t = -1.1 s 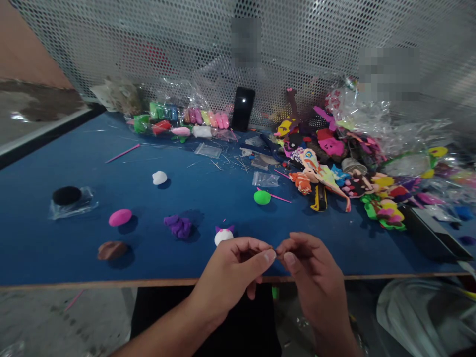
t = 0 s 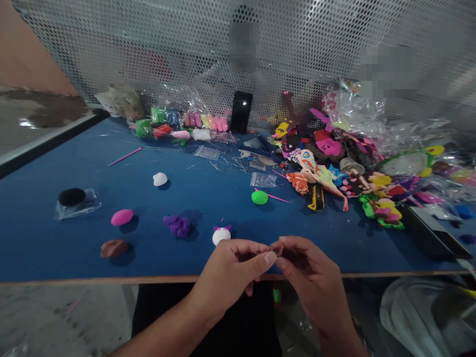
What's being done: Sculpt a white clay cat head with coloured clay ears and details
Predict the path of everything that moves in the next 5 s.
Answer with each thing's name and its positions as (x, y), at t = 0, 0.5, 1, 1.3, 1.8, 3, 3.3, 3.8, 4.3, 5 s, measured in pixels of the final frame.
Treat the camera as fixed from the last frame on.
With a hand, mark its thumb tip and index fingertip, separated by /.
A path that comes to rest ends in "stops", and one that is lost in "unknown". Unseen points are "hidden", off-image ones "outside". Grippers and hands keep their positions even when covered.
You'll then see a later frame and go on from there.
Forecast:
small brown clay strip: (276, 250) (284, 277) (287, 314) (287, 338) (291, 356) outside (265, 351) (267, 347) (267, 351) (265, 352)
left hand: (277, 254)/(277, 255) (284, 280)/(285, 281) (288, 325)/(289, 329) (291, 351)/outside outside outside/(270, 350) outside/(270, 339) (264, 349)/(263, 325) (264, 351)/(256, 322) (260, 348)/(256, 326)
right hand: (278, 258)/(279, 243) (291, 274)/(280, 265) (296, 313)/(285, 291) (295, 340)/(282, 324) outside/(287, 330) outside/(289, 319) (276, 356)/(287, 300) (276, 347)/(289, 296) (276, 350)/(289, 296) outside/(286, 292)

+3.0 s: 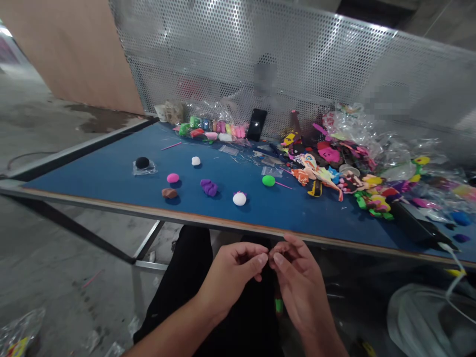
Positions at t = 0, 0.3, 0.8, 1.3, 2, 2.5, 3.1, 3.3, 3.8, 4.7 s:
left hand: (271, 255)/(270, 254) (267, 250)/(271, 249) (267, 248)/(267, 243) (267, 249)/(262, 242) (264, 251)/(262, 242) (265, 257)/(261, 242) (267, 260)/(261, 240) (270, 264)/(262, 241) (267, 255)/(256, 238) (267, 254)/(258, 238)

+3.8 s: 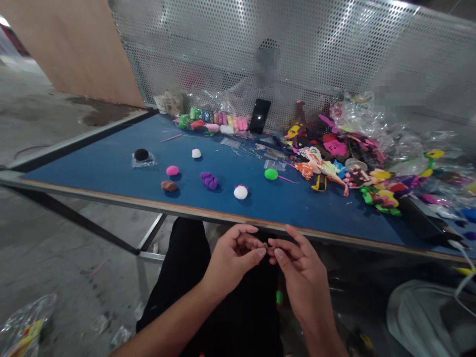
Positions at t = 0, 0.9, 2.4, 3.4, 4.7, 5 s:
left hand: (267, 249)/(257, 233) (268, 249)/(258, 233) (262, 256)/(263, 239) (263, 241)/(261, 234) (262, 244)/(261, 240) (259, 244)/(263, 241)
right hand: (278, 248)/(285, 227) (274, 252)/(281, 230) (273, 246)/(277, 230) (268, 253)/(264, 246) (265, 251)/(268, 238) (269, 249)/(273, 236)

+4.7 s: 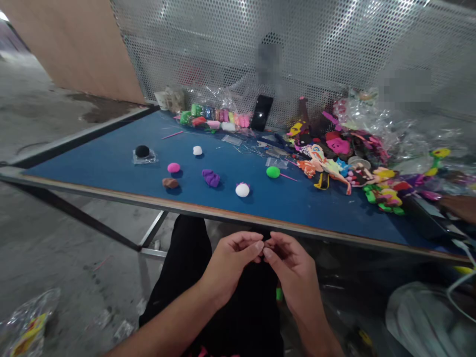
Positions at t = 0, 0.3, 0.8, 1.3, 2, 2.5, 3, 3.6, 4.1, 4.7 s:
left hand: (264, 242)/(263, 238) (262, 242)/(265, 240) (266, 249)/(267, 255) (266, 248)/(267, 251) (266, 251)/(266, 254) (267, 249)/(268, 253) (271, 250)/(270, 260) (266, 247)/(265, 259) (265, 248)/(264, 257) (262, 246)/(263, 250)
right hand: (267, 249)/(270, 236) (271, 248)/(275, 234) (268, 252)/(271, 236) (270, 252)/(273, 237) (271, 252)/(274, 237) (270, 251)/(274, 238) (274, 250)/(280, 237) (274, 249)/(278, 236) (269, 250)/(274, 236) (267, 248)/(275, 233)

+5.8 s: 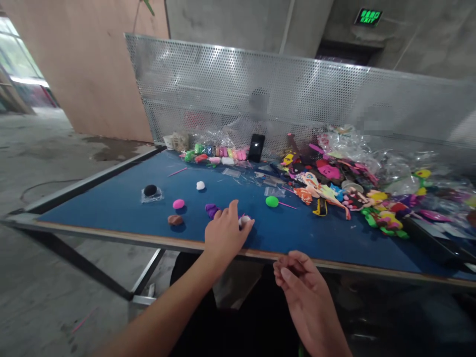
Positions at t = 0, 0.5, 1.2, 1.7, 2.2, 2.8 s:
small brown clay strip: (283, 262) (262, 253) (254, 248) (256, 249) (280, 251) (291, 249)
white clay cat head with purple ears: (245, 221) (248, 233) (253, 238) (254, 238) (251, 231) (244, 224)
left hand: (250, 219)/(240, 201) (253, 240)/(237, 215) (260, 246)/(244, 221) (261, 246)/(244, 222) (253, 236)/(244, 214) (247, 226)/(240, 210)
right hand: (287, 266)/(291, 256) (268, 252)/(276, 238) (264, 245)/(258, 221) (262, 245)/(262, 222) (283, 245)/(281, 233) (291, 244)/(292, 243)

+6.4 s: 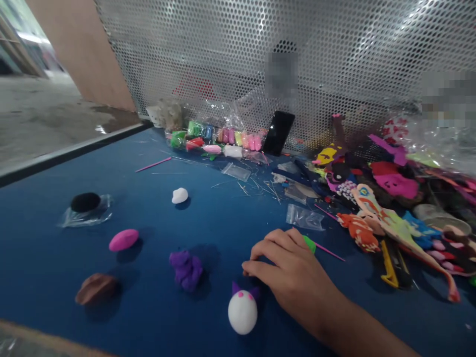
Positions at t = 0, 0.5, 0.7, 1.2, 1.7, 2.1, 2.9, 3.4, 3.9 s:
small brown clay strip: (245, 272) (305, 249) (310, 259) (302, 278) (292, 301) (309, 342) outside outside outside
right hand: (251, 262)/(244, 270) (311, 253)/(307, 247) (321, 260)/(299, 253) (323, 326)/(305, 340) (312, 300)/(293, 288) outside/(284, 319) outside/(282, 345) outside/(287, 356) outside/(293, 321)

